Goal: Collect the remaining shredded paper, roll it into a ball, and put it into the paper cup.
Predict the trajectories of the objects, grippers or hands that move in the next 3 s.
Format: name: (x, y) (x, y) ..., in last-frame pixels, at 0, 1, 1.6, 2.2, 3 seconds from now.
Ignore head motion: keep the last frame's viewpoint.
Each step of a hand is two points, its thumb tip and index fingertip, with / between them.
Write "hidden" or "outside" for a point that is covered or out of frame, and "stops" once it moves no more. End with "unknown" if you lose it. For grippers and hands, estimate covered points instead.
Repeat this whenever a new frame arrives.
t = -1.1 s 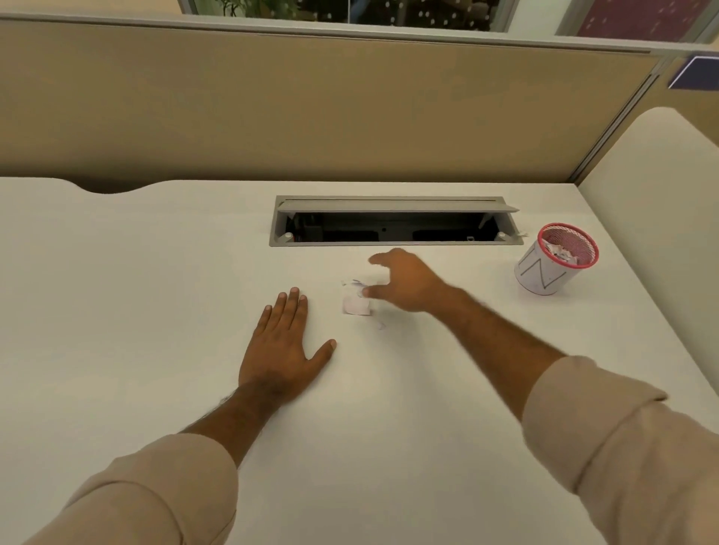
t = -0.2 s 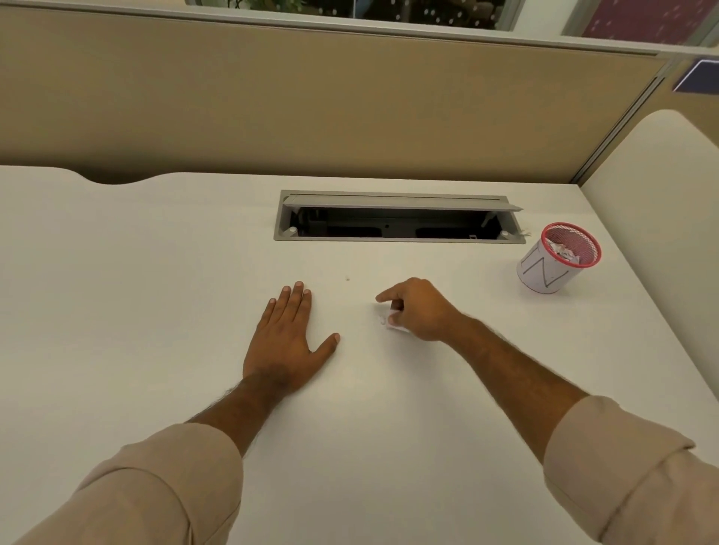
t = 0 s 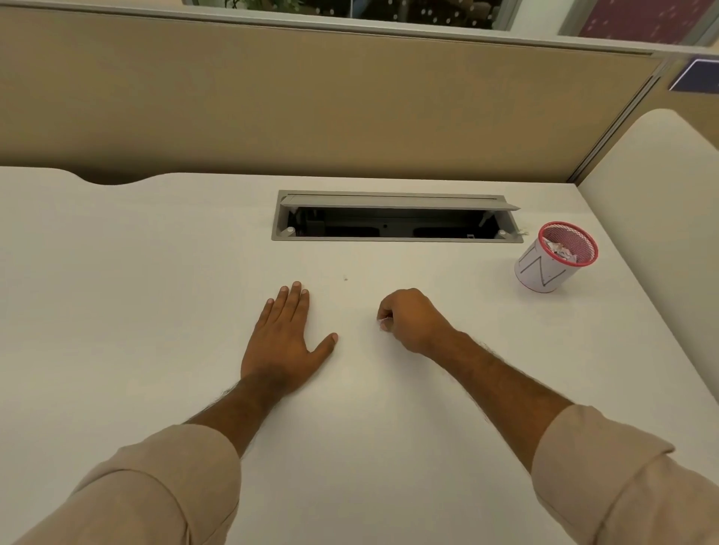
white shredded paper scraps: (384, 321) hidden (528, 224) (567, 248) hidden
right hand: (388, 324)/(384, 325) (366, 289)/(359, 287) (524, 225)/(523, 218) (575, 238)/(570, 226) (554, 238)/(562, 232)

